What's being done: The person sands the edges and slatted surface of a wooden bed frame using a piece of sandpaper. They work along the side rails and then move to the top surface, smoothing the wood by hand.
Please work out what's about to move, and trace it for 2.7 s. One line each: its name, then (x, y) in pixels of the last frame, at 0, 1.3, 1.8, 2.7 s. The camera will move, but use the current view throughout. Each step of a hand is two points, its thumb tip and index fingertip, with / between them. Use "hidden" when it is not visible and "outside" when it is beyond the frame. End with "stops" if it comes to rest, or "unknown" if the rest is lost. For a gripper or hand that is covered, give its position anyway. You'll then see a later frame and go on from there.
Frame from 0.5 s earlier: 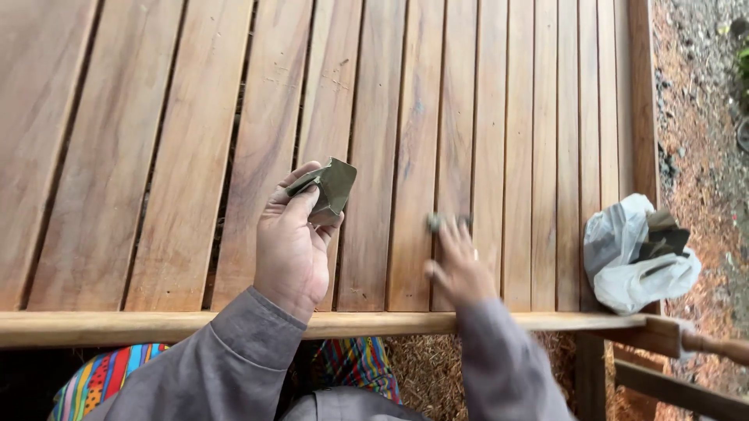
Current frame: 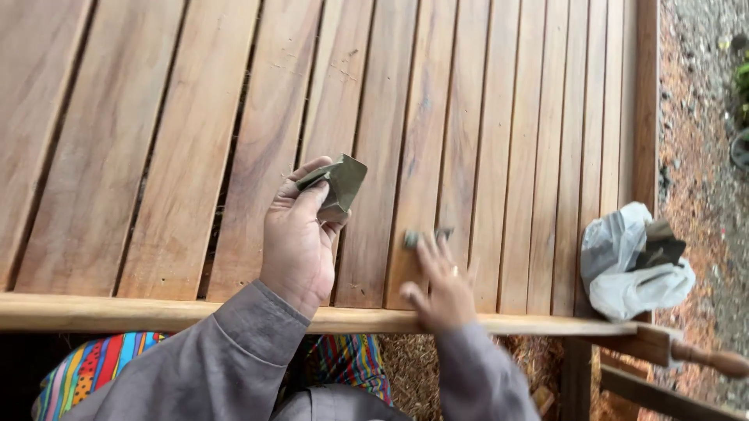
folded olive-green sandpaper pieces: (337, 186) (333, 179) (331, 172) (337, 171)
small green sandpaper pad: (426, 237) (423, 193) (405, 265) (402, 269)
left hand: (325, 184)/(327, 165) (320, 180)/(320, 159) (319, 173)/(318, 151) (323, 174)/(320, 152)
right hand: (401, 288)/(420, 242) (401, 231)/(415, 193) (384, 319)/(396, 267) (388, 328)/(396, 276)

